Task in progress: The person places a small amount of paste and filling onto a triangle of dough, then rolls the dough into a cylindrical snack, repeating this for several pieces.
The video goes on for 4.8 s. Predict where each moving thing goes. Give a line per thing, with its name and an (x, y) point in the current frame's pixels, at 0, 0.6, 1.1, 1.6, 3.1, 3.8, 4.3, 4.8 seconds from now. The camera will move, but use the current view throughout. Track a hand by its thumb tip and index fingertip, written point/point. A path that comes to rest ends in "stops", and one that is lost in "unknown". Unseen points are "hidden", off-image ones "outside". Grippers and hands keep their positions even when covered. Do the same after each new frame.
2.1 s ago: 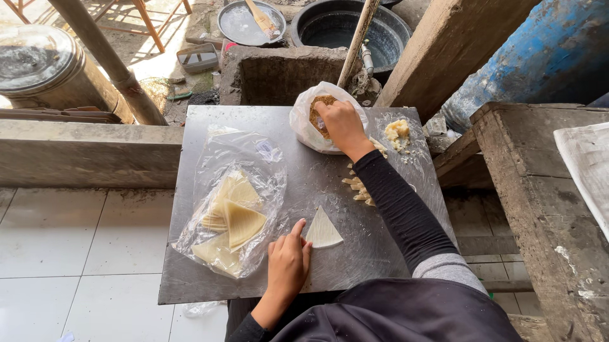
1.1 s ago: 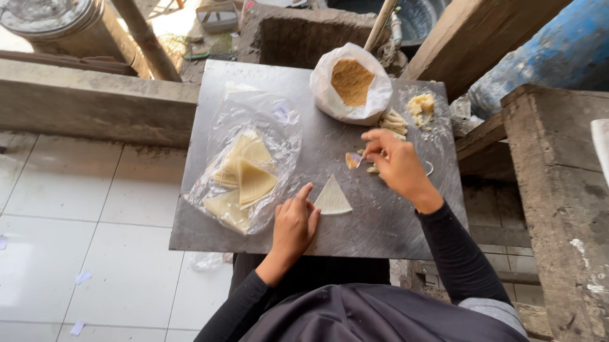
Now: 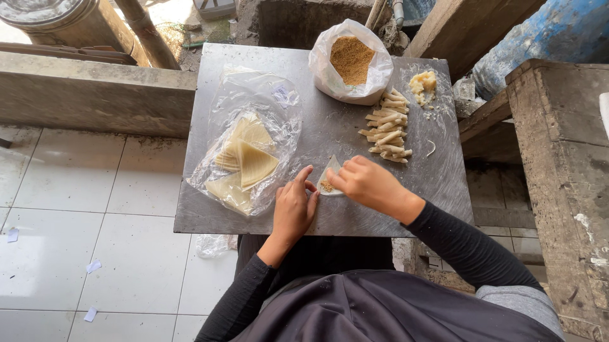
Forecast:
left hand: (316, 193)/(309, 167) (314, 194)/(306, 167) (313, 192)/(306, 166) (315, 191)/(308, 164) (325, 187)/(323, 165) (324, 188)/(327, 163) (328, 190)/(331, 165) (332, 195)/(332, 165)
right hand: (342, 181)/(329, 170) (360, 59)/(359, 42) (378, 124)/(359, 98) (352, 171)/(326, 157) (356, 186)/(349, 168) (353, 188)/(354, 167) (338, 184)/(339, 167) (337, 183)/(337, 160)

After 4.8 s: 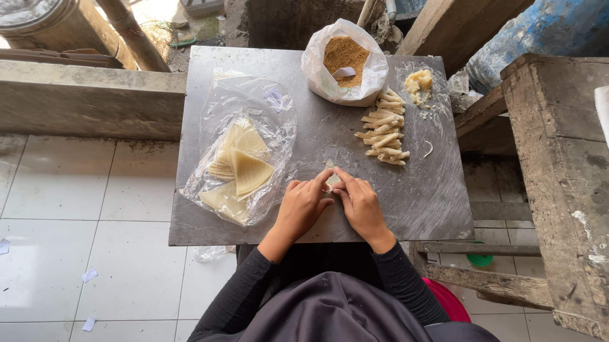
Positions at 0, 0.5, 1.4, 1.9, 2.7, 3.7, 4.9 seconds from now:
triangular dough wrapper: (332, 178) (333, 175) (330, 171) (332, 176) (327, 168) (326, 167) hidden
left hand: (331, 202)/(330, 171) (329, 186)/(331, 165) (328, 181)/(329, 160) (327, 183)/(331, 165) (323, 171)/(320, 155) (296, 156)/(286, 133) (281, 168)/(272, 153)
right hand: (335, 189)/(335, 167) (339, 185)/(339, 163) (335, 177)/(340, 148) (335, 183)/(335, 156) (330, 171)/(337, 147) (331, 168)/(332, 140) (446, 109)/(431, 89)

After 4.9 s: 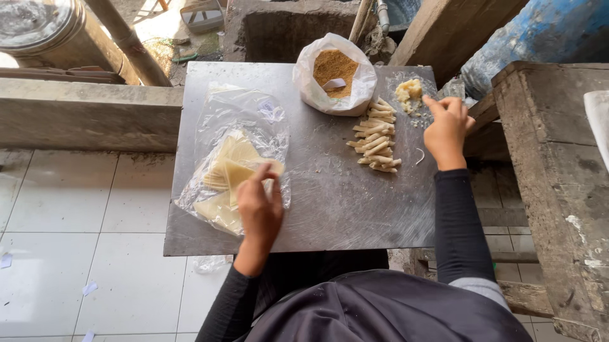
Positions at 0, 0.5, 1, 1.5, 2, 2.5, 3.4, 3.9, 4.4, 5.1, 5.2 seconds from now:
small white paper scoop: (334, 85) (334, 85) (334, 85) (334, 85) (334, 85) (334, 85) (338, 73) (337, 84) (343, 80) (331, 193) (328, 196)
triangular dough wrapper: (245, 177) (329, 192) (332, 196) stops
left hand: (276, 177)/(267, 162) (343, 214)/(347, 200) (318, 201)/(314, 183) (316, 199)/(313, 182) (315, 200)/(311, 182) (317, 202)/(313, 186) (316, 204)/(311, 187) (317, 206)/(310, 187) (320, 210)/(308, 188) (317, 210)/(312, 187) (319, 211)/(314, 188)
right hand: (439, 120)/(424, 100) (406, 106)/(401, 103) (392, 154)/(376, 146) (346, 181)/(330, 173) (342, 187)/(327, 175) (368, 116)/(356, 101) (340, 63)/(331, 44) (344, 76)/(330, 56) (354, 77)/(362, 46) (342, 185)/(333, 158) (338, 186)/(325, 166)

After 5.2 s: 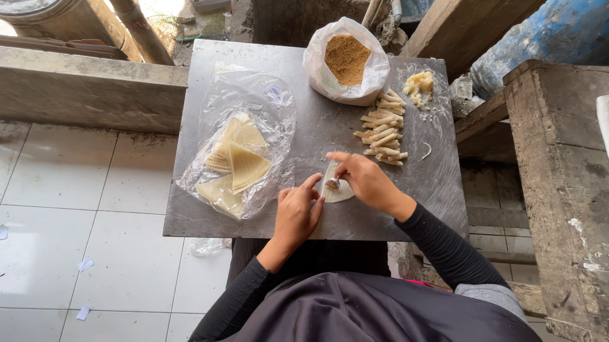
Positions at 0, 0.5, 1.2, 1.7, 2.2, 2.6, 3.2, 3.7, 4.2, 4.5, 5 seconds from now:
small white paper scoop: (332, 183) (343, 159) (340, 69) stops
triangular dough wrapper: (335, 186) (335, 186) (336, 181) (332, 174) (334, 174) (333, 172) (334, 172) (332, 177) (331, 168) (330, 162) hidden
left hand: (322, 199)/(318, 175) (322, 199)/(322, 176) (325, 200)/(332, 179) (329, 197)/(333, 175) (334, 189)/(329, 162) (329, 184)/(324, 157) (326, 186)/(335, 167) (327, 183)/(329, 163) (326, 149)/(319, 120) (286, 142)/(273, 117) (262, 185)/(246, 165)
right hand: (343, 174)/(330, 153) (352, 155)/(347, 137) (363, 167)/(359, 146) (339, 190)/(341, 169) (339, 185)/(344, 158) (335, 182)/(345, 151) (336, 183)/(344, 148) (338, 178)/(348, 147) (327, 147)/(343, 119) (331, 147)/(338, 116) (394, 121)/(394, 97)

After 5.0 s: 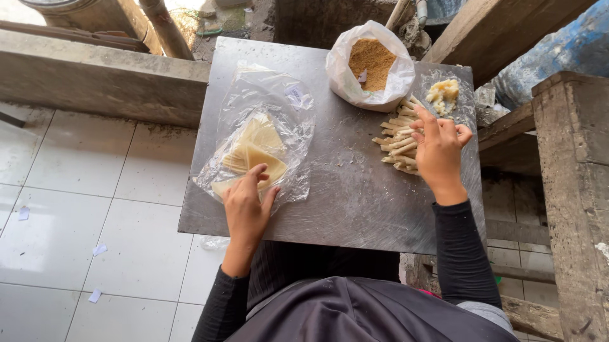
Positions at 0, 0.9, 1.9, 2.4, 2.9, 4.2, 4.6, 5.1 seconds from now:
small white paper scoop: (362, 77) (362, 77) (362, 77) (362, 77) (361, 78) hidden (388, 73) (350, 182)
triangular dough wrapper: (265, 164) (269, 158) (348, 184) (347, 189) stops
left hand: (278, 189)/(263, 168) (281, 166)/(271, 151) (345, 212)/(355, 197) (335, 202)/(336, 189) (329, 202)/(331, 188) (330, 205)/(330, 189) (333, 203)/(326, 183) (332, 198)/(326, 178)
right hand: (414, 131)/(417, 108) (404, 160)/(418, 134) (361, 187)/(352, 164) (365, 178)/(354, 161) (364, 70)/(364, 40) (372, 61)/(365, 42) (398, 72)/(410, 44) (363, 178)/(354, 156)

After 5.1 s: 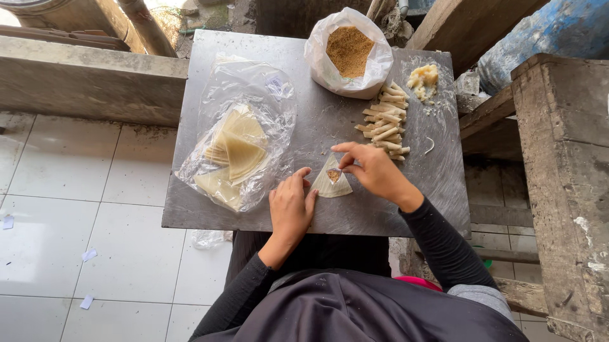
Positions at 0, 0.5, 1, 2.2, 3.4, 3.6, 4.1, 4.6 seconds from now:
small white paper scoop: (334, 174) (340, 105) (346, 41) (338, 44) stops
left hand: (315, 190)/(308, 170) (312, 188)/(307, 168) (317, 183)/(308, 160) (334, 202)/(341, 178) (324, 190)/(316, 175) (320, 188)/(316, 172) (323, 195)/(306, 176) (318, 173)/(308, 153)
right hand: (344, 168)/(334, 147) (348, 171)/(331, 156) (360, 41)/(361, 20) (340, 190)/(348, 169) (332, 185)/(345, 165) (329, 189)/(339, 167) (323, 189)/(337, 168) (323, 173)/(333, 153)

